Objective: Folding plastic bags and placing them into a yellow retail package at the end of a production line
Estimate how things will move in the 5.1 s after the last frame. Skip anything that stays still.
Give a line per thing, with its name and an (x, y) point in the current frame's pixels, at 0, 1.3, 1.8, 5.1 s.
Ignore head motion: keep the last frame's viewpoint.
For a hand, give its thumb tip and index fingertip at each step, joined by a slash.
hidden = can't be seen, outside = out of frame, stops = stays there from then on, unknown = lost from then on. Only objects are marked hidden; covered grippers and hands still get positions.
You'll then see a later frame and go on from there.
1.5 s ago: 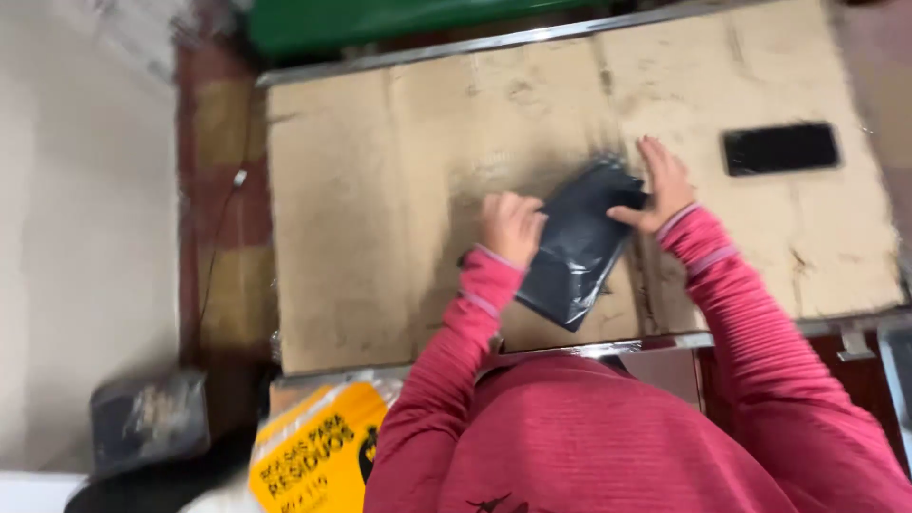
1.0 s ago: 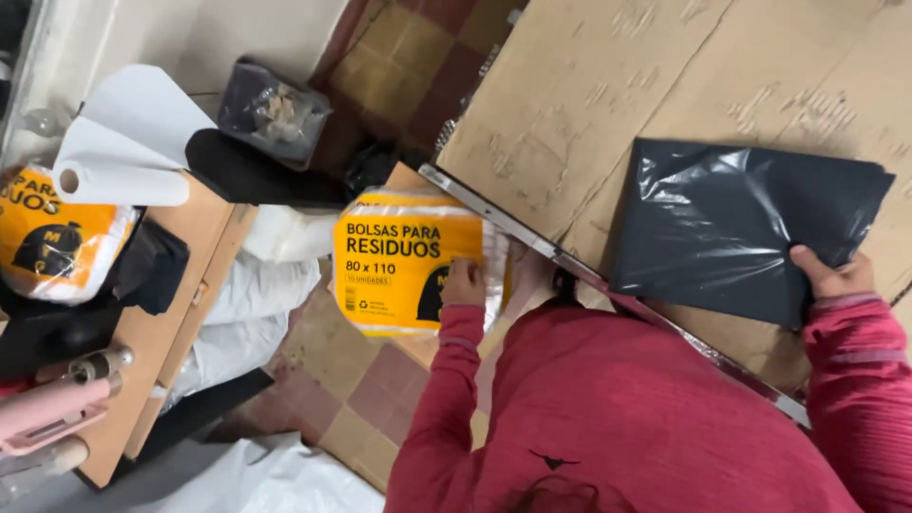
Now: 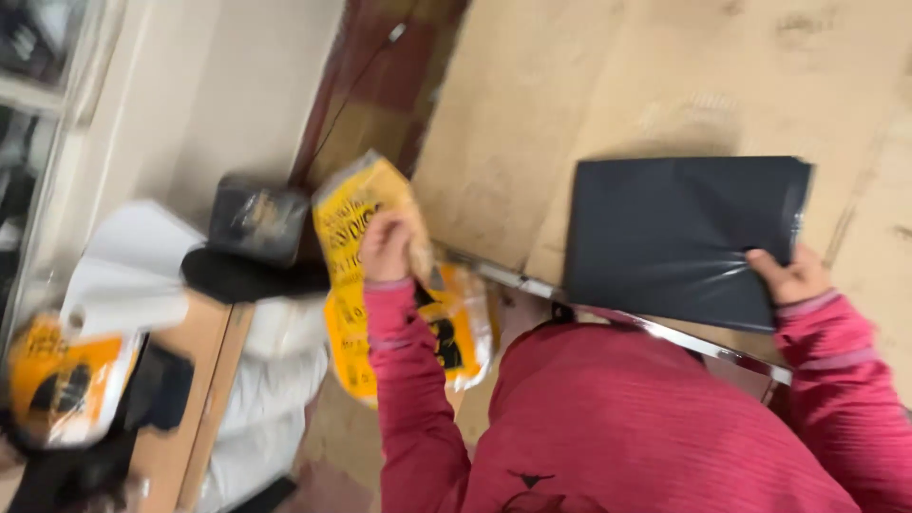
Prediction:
small folded bundle of black plastic bags: (681, 239) (694, 219) (624, 238) hidden
yellow retail package: (368, 228) (594, 77) (578, 76) outside
left hand: (409, 224)/(407, 219) (559, 200)/(559, 180) (539, 206)/(535, 175) unknown
right hand: (753, 252)/(758, 236) (700, 281)/(700, 289) (675, 131)/(674, 136) outside

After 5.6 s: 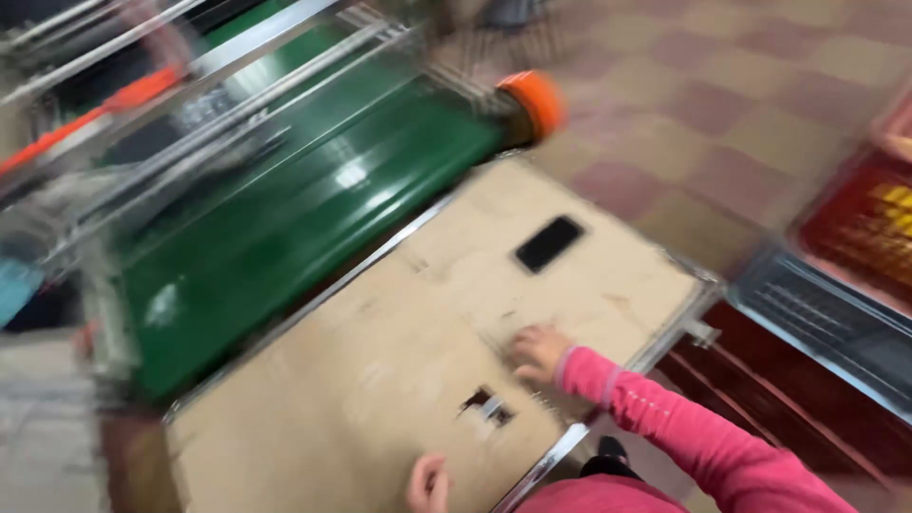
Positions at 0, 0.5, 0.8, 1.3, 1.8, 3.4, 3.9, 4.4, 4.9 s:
large flat stack of black plastic bags: hidden (137, 156) (137, 156) (137, 156) (137, 156) (350, 433) (352, 456) (375, 457) (402, 475)
left hand: (437, 481)/(435, 463) (388, 491)/(390, 479) (383, 479)/(386, 475) (389, 464)/(392, 463) (339, 340)/(340, 339) outside outside outside outside
right hand: (510, 374)/(512, 356) (481, 374)/(482, 342) (481, 374)/(481, 343) (482, 372)/(481, 343) (485, 373)/(482, 343) (495, 358)/(492, 358) (500, 413)/(488, 397) (535, 415)/(509, 411) (625, 367)/(611, 365)

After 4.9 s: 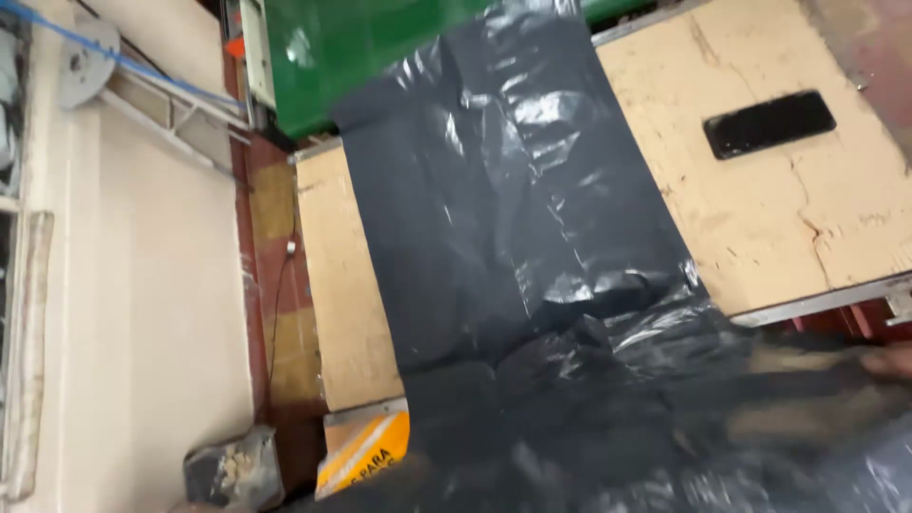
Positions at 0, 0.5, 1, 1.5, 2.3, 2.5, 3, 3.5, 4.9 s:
large flat stack of black plastic bags: (534, 292) (482, 170) (481, 165) (482, 187) (486, 189) (486, 196) (492, 197) (500, 202) (512, 224)
left hand: (274, 466)/(269, 446) (268, 212)/(308, 210) (394, 340)/(393, 349) (380, 326)/(377, 335) (494, 253)/(469, 227) (456, 219)/(425, 192) (435, 163)/(415, 146) (326, 163)/(378, 159) (373, 186)/(365, 176)
right hand: (829, 300)/(802, 290) (580, 19)/(580, 27) (642, 207)/(643, 207) (654, 234)/(667, 235) (530, 238)/(534, 197) (543, 185)/(550, 143) (545, 81)/(587, 41) (578, 79)/(582, 64) (576, 109)/(575, 89)

